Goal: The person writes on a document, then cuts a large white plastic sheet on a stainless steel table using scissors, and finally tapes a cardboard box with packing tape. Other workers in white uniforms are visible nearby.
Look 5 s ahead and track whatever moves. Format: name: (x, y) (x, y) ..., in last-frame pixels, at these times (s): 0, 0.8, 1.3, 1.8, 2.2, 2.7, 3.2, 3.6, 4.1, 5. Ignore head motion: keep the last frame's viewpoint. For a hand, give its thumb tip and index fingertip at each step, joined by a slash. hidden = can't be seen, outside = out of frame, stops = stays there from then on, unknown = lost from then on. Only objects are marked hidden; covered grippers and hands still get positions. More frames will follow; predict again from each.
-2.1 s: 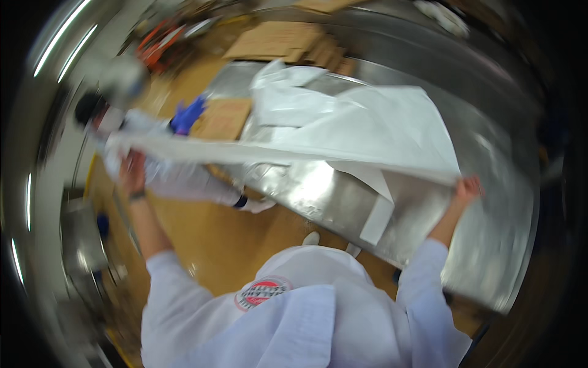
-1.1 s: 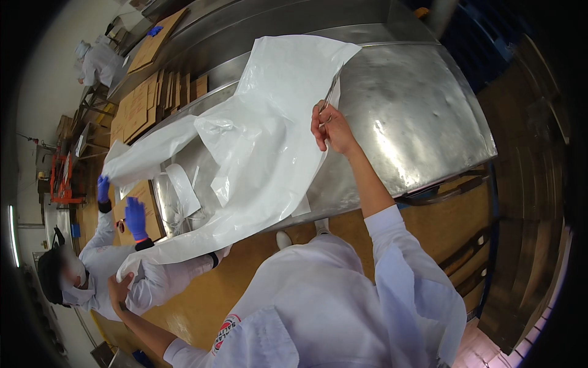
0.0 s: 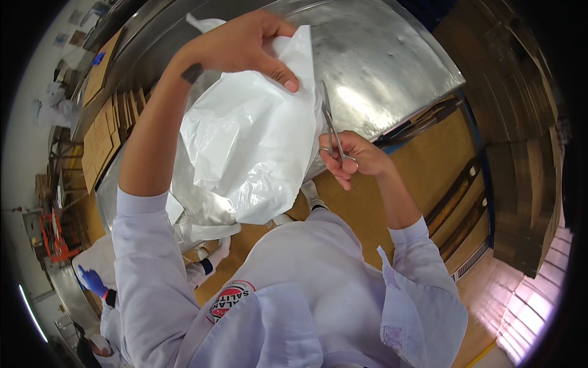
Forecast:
large white plastic sheet: (253, 138) (242, 134) (238, 137) (240, 138) (262, 138) stops
metal scissors: (332, 132) (290, 120) (277, 114) (331, 43) (338, 70) (343, 93) hidden hidden hidden hidden
left hand: (285, 93)/(291, 69) (257, 75)/(259, 61) (249, 95)/(250, 84) (145, 45)/(134, 39) (183, 215)/(161, 211) (298, 315)/(303, 321) (301, 341)/(310, 339) (332, 340)/(338, 335) (330, 357)/(330, 351) (195, 358)/(197, 358)
right hand: (354, 165)/(338, 165) (288, 144)/(276, 137) (271, 137)/(272, 138) (314, 60)/(317, 65) (353, 103)/(353, 91) (370, 124)/(375, 128) (286, 234)/(287, 227) (255, 286)/(254, 283) (222, 348)/(222, 347) (210, 311)/(212, 311)

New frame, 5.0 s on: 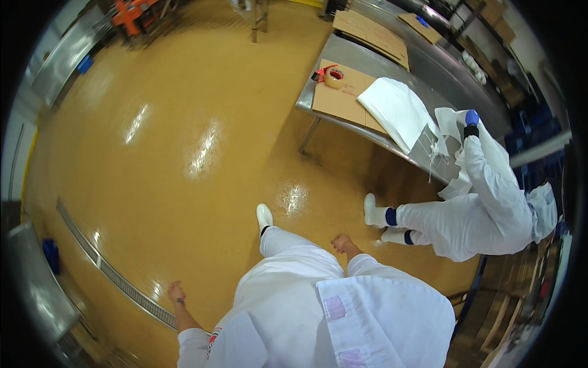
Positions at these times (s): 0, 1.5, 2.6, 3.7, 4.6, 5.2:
smaller white plastic sheet: (397, 110) (396, 110) (425, 117) stops
red packing tape dispenser: (332, 76) (332, 76) (326, 83) (382, 92) (342, 80) (341, 115)
left hand: (176, 280)/(178, 282) (278, 76)/(275, 76) (317, 75)/(303, 59) (353, 88)/(348, 72) (318, 98)/(315, 86) (320, 101)/(321, 91)
right hand: (330, 240)/(333, 243) (401, 134)/(402, 137) (332, 84)/(331, 79) (385, 80)/(376, 83) (333, 72)/(340, 71) (333, 108)/(338, 103)

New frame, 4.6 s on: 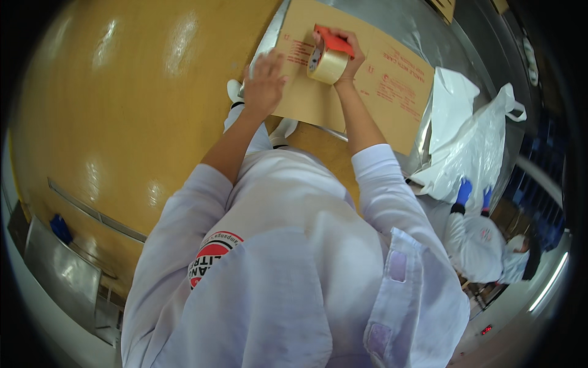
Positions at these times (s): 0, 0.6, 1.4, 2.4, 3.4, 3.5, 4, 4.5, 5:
red packing tape dispenser: (330, 59) (316, 126) (390, 159) (369, 128) (350, 99) (329, 114) (384, 167) (386, 171) (347, 131)
flattened cardboard box with red print: (354, 78) (354, 78) (354, 78) (334, 83) (330, 72) (330, 72) (325, 63) outside hidden
flattened cardboard box with red print: hidden hidden hidden hidden hidden hidden (420, 112) (420, 112) (355, 77)
left hand: (285, 76)/(282, 54) (290, 76)/(294, 57) (315, 116)/(329, 97) (312, 119)/(339, 81) (316, 115)/(344, 77) (315, 113)/(339, 75) (207, 67)/(209, 60) outside (285, 100)/(278, 57)
right hand: (318, 36)/(333, 33) (308, 97)/(316, 92) (394, 147)/(390, 150) (379, 112)/(386, 111) (351, 99)/(347, 101) (338, 109)/(338, 111) (388, 156)/(389, 161) (401, 160)/(398, 162) (351, 114)/(358, 110)

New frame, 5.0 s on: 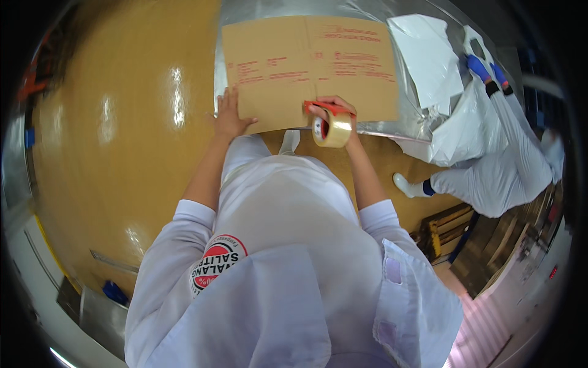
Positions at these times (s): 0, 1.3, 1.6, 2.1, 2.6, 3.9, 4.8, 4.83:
red packing tape dispenser: (331, 124) (296, 112) (403, 154) (415, 187) (362, 120) (329, 108) (405, 176) (402, 173)
flattened cardboard box with red print: (310, 72) (314, 72) (314, 72) (345, 57) (283, 83) (287, 82) outside outside
left hand: (257, 121)/(234, 87) (264, 120)/(248, 88) (307, 122)/(314, 96) (249, 48)/(268, 27) (291, 121)/(298, 74) (295, 128)/(303, 83) (174, 1)/outside outside
right hand: (313, 109)/(321, 102) (276, 104)/(284, 113) (390, 135)/(389, 137) (420, 169)/(417, 166) (354, 97)/(361, 92) (325, 97)/(321, 103) (406, 158)/(403, 159) (405, 155)/(402, 156)

